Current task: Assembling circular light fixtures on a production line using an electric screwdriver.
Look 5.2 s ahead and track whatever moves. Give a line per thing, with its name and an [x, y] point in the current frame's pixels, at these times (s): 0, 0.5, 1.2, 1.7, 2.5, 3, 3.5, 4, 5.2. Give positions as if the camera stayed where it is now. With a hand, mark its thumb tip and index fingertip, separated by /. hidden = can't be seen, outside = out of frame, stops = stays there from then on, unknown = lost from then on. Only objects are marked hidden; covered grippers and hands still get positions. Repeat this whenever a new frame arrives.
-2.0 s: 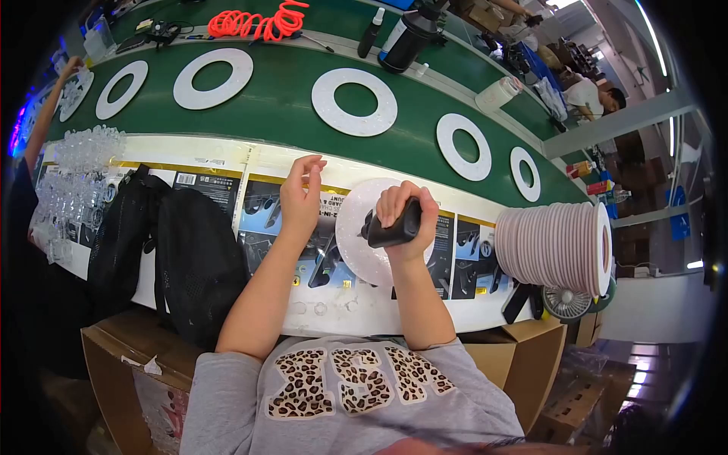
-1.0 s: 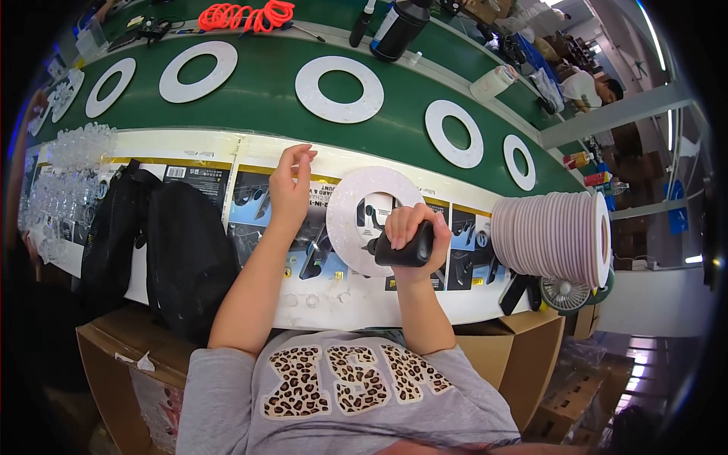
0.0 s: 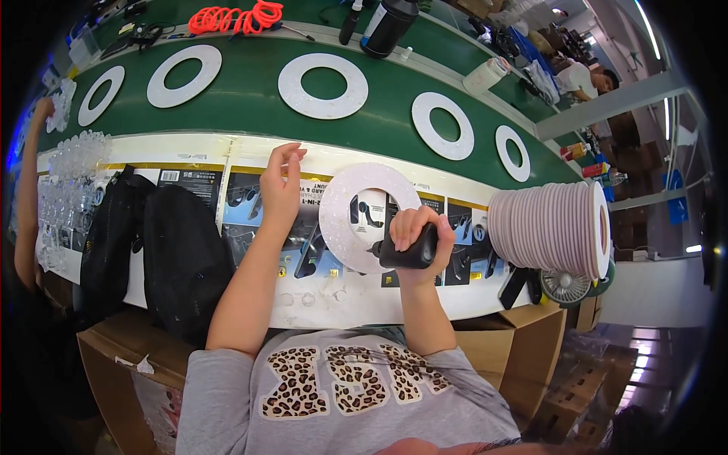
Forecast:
black glue bottle with nozzle: [407, 249] [407, 248] [397, 266] [398, 267] [393, 259] [390, 254] [436, 250] [431, 249] [440, 244]
right hand: [447, 217]/[417, 241] [446, 217]/[416, 239] [432, 232]/[404, 260] [433, 234]/[403, 260] unknown

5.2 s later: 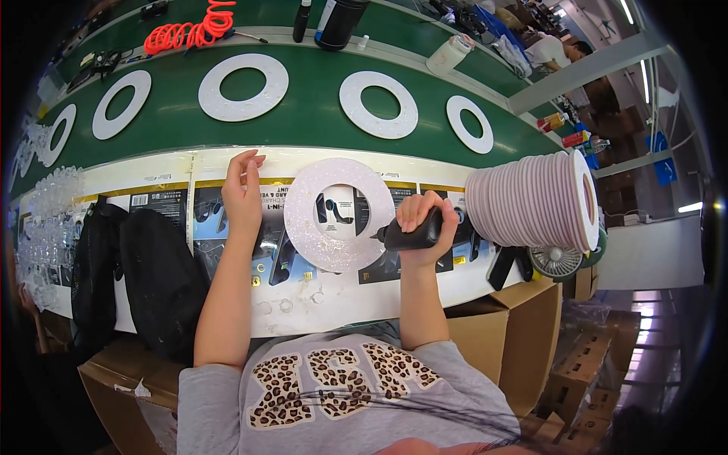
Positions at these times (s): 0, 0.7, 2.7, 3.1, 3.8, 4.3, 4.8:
black glue bottle with nozzle: [411, 233] [421, 250] [428, 240] [448, 225] [476, 257] [462, 242] [440, 216]
flat white ring plate: [340, 213] [340, 213] [340, 213] [334, 208] [461, 110] [498, 125] [498, 125]
left hand: [253, 163]/[256, 153] [251, 163]/[254, 153] [263, 173]/[266, 168] [342, 271]/[349, 242] [465, 148]/[484, 135] [467, 133]/[481, 111] [348, 152]/[349, 130]
right hand: [452, 202]/[424, 222] [461, 222]/[434, 242] [471, 216]/[448, 229] [483, 222]/[466, 217] [505, 258]/[497, 254] [488, 235]/[483, 233] [457, 208]/[453, 196]

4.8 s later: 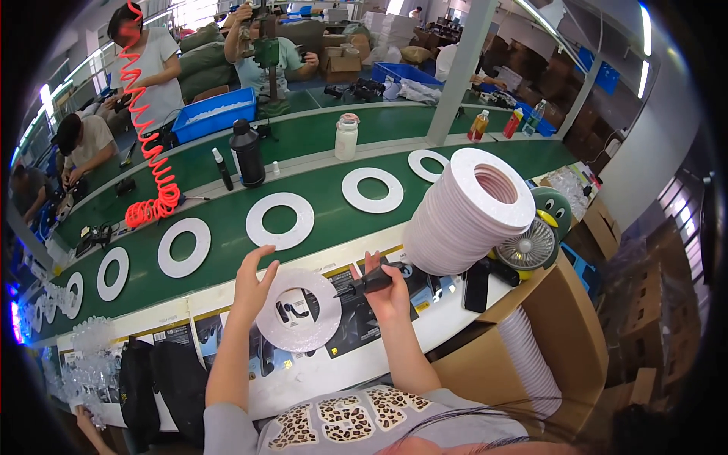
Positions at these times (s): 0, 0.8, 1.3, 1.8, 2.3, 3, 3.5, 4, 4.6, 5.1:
black glue bottle with nozzle: [374, 280] [358, 270] [354, 267] [333, 264] [339, 266] [332, 272] [307, 248] [291, 241] stops
left hand: [277, 266]/[272, 250] [251, 293]/[250, 283] [269, 295]/[264, 285] [273, 293]/[268, 284] [275, 294]/[269, 285] [242, 285]/[244, 279] [245, 282]/[250, 279] stops
right hand: [383, 267]/[381, 258] [378, 252]/[372, 253] [369, 242]/[366, 248] [334, 244]/[335, 237] [338, 250]/[342, 240] [341, 246]/[341, 247] [323, 207]/[308, 225] [298, 204]/[288, 226] stops

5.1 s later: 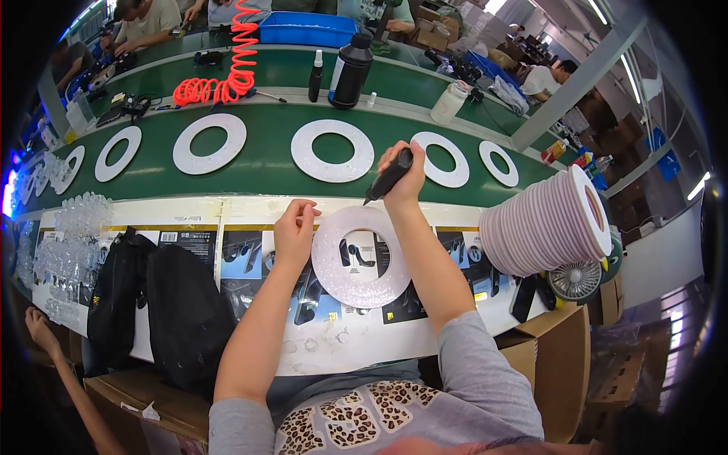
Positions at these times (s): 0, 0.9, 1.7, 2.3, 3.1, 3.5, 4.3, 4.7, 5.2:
black glue bottle with nozzle: [390, 175] [393, 191] [372, 194] [364, 194] [364, 176] [364, 176] [364, 177] [365, 201] [359, 211]
right hand: [416, 141]/[395, 161] [417, 156]/[396, 180] [394, 153]/[375, 182] [383, 154]/[368, 183] [387, 137]/[365, 160] unknown

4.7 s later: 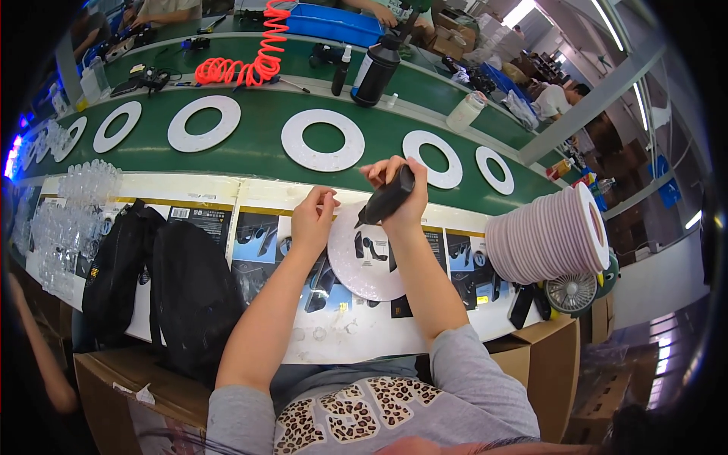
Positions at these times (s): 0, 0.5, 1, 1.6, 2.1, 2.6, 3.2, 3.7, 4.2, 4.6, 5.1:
black glue bottle with nozzle: [388, 196] [381, 205] [380, 205] [380, 213] [377, 218] [380, 214] [357, 212] [361, 209] [357, 198] [356, 199] [384, 207]
right hand: [418, 157]/[393, 181] [405, 167]/[385, 193] [402, 167]/[384, 195] [402, 172]/[383, 200] [397, 177]/[380, 206] [400, 173]/[381, 202] [375, 169]/[359, 201] [379, 166]/[362, 196] [378, 156]/[360, 183] [375, 156]/[359, 185] [412, 166]/[388, 192]

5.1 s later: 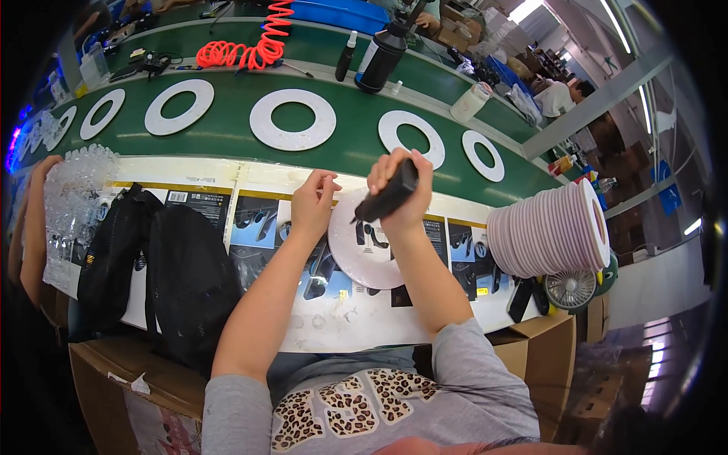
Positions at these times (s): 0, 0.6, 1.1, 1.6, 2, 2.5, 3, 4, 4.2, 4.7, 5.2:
black glue bottle with nozzle: [388, 193] [392, 231] [394, 229] [409, 240] [408, 241] [407, 241] [396, 261] [390, 253] [383, 249] [381, 246] [390, 236]
right hand: [417, 152]/[393, 178] [415, 189]/[396, 221] [416, 188]/[397, 219] [436, 202]/[412, 230] unknown

